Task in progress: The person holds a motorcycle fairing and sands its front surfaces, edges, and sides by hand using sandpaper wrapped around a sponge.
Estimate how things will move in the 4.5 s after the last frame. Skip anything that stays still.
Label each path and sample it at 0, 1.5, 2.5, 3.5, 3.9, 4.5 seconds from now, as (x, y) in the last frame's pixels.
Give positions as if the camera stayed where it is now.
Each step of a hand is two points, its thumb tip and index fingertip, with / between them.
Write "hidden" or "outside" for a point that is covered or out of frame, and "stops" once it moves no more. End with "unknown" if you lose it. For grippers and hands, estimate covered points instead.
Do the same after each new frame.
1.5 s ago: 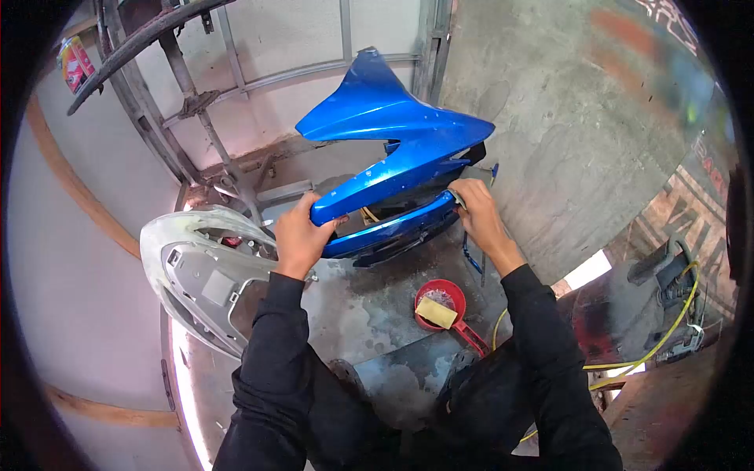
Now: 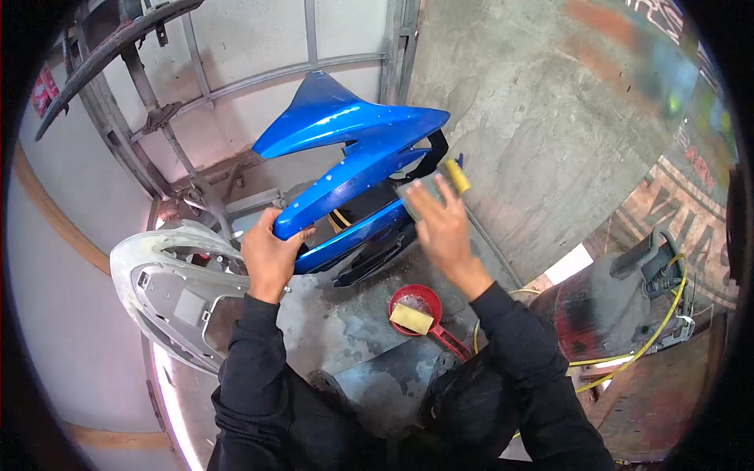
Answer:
blue motorcycle fairing: hidden (363, 168) (344, 164) (347, 159) (347, 164) (355, 165)
gray and yellow sandpaper: (434, 187) (390, 215) (355, 241) (359, 231) (393, 197) (413, 191)
right hand: (423, 219)/(409, 191) (380, 257)/(359, 229) (341, 291)/(318, 267) (354, 270)/(335, 243) (380, 238)/(363, 209) (393, 232)/(379, 202)

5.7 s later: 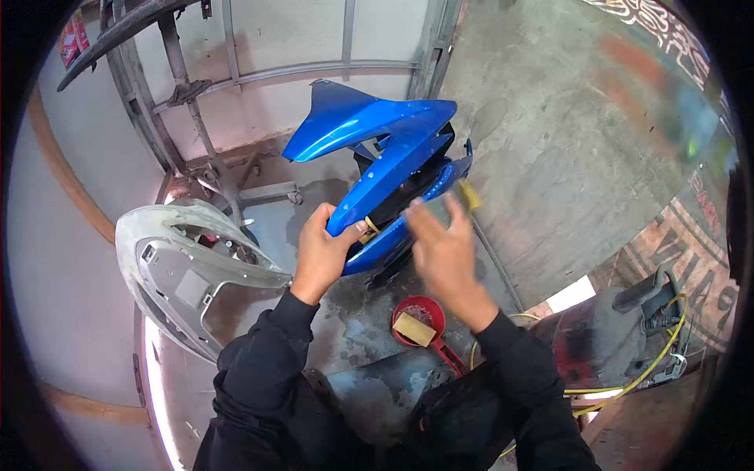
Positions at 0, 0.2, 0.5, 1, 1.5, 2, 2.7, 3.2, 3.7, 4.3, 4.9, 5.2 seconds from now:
blue motorcycle fairing: (389, 171) (390, 171) (394, 172) (394, 175) (398, 176) (398, 178) (400, 177) (403, 176) (401, 177) (402, 176) (401, 177) (395, 175)
gray and yellow sandpaper: (445, 205) (456, 198) (462, 195) (478, 181) (485, 181) (477, 182) (446, 193) (448, 196) (430, 204) (418, 216) (470, 184) (476, 179)
left hand: (362, 223)/(346, 225) (362, 225)/(347, 228) (362, 226)/(348, 226) (358, 229)/(342, 231) (361, 233)/(344, 235) (363, 232)/(345, 234) (365, 233)/(347, 234) (368, 233)/(351, 231) (373, 233)/(354, 233) (375, 231)/(356, 233) (369, 232)/(353, 233) (361, 227)/(344, 230)
right hand: (417, 244)/(406, 213) (432, 229)/(424, 201) (434, 228)/(424, 201) (456, 206)/(450, 178) (460, 202)/(455, 178) (451, 211)/(445, 193) (435, 229)/(425, 217) (422, 237)/(412, 227) (414, 241)/(409, 233) (399, 255)/(388, 240) (446, 217)/(435, 205) (463, 211)/(447, 188)

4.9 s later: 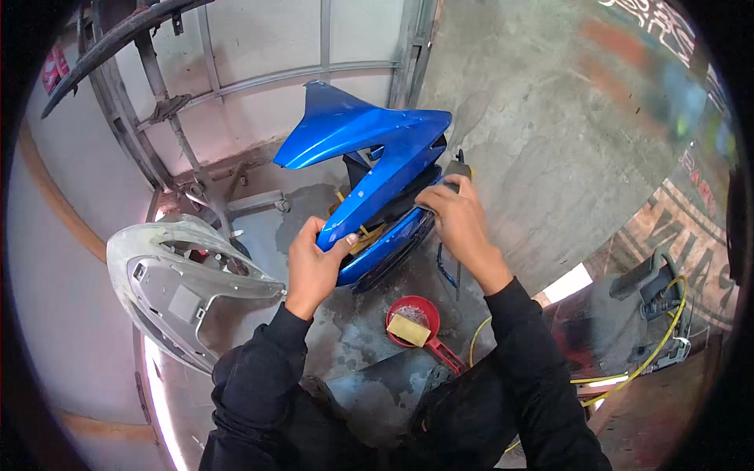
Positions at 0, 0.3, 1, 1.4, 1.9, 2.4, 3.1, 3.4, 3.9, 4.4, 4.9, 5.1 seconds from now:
blue motorcycle fairing: (379, 179) (372, 177) (380, 178) (380, 179) (381, 179) (376, 175) (389, 148) (390, 150) (403, 178) (396, 199) (379, 202) (372, 211)
gray and yellow sandpaper: (451, 180) (457, 175) (460, 170) (469, 170) (468, 169) (466, 185) (476, 171) (483, 171) (487, 164) (474, 170) (465, 176) (461, 182)
left hand: (350, 237)/(334, 239) (342, 232)/(326, 237) (342, 235)/(326, 239) (344, 235)/(327, 239) (344, 236)/(326, 240) (336, 230)/(319, 233) (312, 225)/(299, 232) (321, 238)/(306, 249) (358, 268)/(339, 259) (372, 282)/(323, 242) (340, 232)/(275, 199) (314, 194)/(271, 166)
right hand: (429, 216)/(416, 205) (446, 208)/(428, 186) (445, 199)/(432, 179) (445, 194)/(439, 180) (442, 204)/(438, 190) (455, 192)/(454, 169) (449, 183)/(474, 148) (460, 183)/(462, 146) (465, 176)/(460, 148) (449, 183)/(446, 168) (434, 197)/(430, 180) (431, 205)/(425, 191)

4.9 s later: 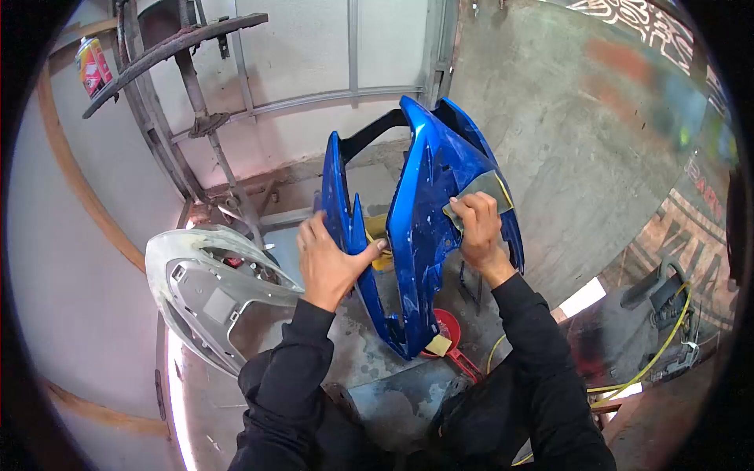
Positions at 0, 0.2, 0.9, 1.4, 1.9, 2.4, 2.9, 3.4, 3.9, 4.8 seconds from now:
blue motorcycle fairing: (409, 218) (404, 226) (361, 235) (363, 247) (376, 261) (376, 266) (373, 263) (375, 261) stops
gray and yellow sandpaper: (483, 195) (479, 201) (446, 258) (438, 292) (432, 313) (448, 231) (454, 237) (452, 243) (435, 254) (430, 258)
left hand: (375, 244)/(317, 213) (355, 209)/(314, 185) (341, 194)/(318, 170) (364, 211)/(345, 178) (382, 217)/(364, 185) (392, 219)/(374, 186) stops
right hand: (456, 214)/(453, 199) (453, 221)/(449, 209) (453, 267)/(444, 253) (425, 325)/(425, 325) (430, 316)/(429, 312) (433, 261)/(417, 242) (431, 272)/(418, 256) (430, 282)/(415, 261) (424, 290)/(407, 270) (415, 295)/(403, 276)

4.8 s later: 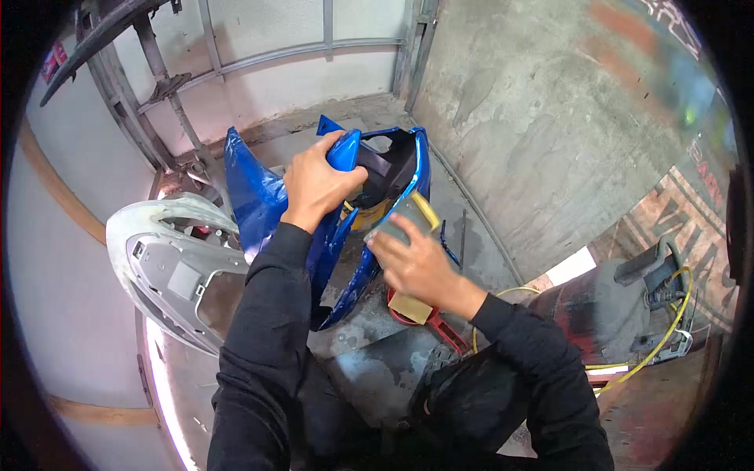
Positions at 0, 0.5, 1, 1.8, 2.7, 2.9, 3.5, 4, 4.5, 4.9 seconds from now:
gray and yellow sandpaper: (406, 218) (438, 189) (455, 165) (460, 157) (461, 170) (466, 157) (456, 155) (445, 190) (427, 202) (431, 203)
left hand: (358, 170)/(338, 134) (358, 173)/(340, 136) (362, 176)/(345, 139) (361, 183)/(349, 142) stops
right hand: (390, 261)/(375, 239) (412, 228)/(400, 201) (426, 203)/(417, 174) (433, 195)/(423, 163) (441, 206)/(427, 180) (443, 201)/(431, 175) (445, 202)/(426, 178) (428, 236)/(413, 208) (409, 244)/(399, 214) (410, 244)/(394, 219)

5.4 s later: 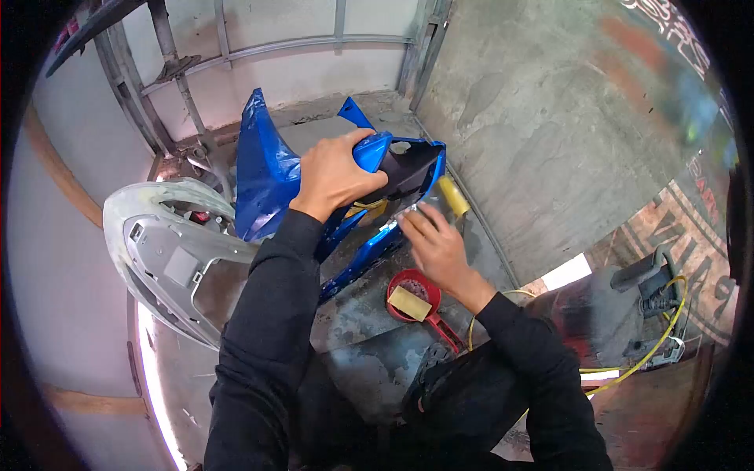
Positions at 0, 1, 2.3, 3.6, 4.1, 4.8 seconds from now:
gray and yellow sandpaper: (438, 201) (419, 218) (479, 172) (469, 182) (488, 150) (488, 146)
right hand: (413, 243)/(402, 218) (397, 261)/(383, 238) (448, 212)/(439, 186) (449, 213)/(440, 187) (456, 182)/(451, 156) (453, 181)/(452, 155)

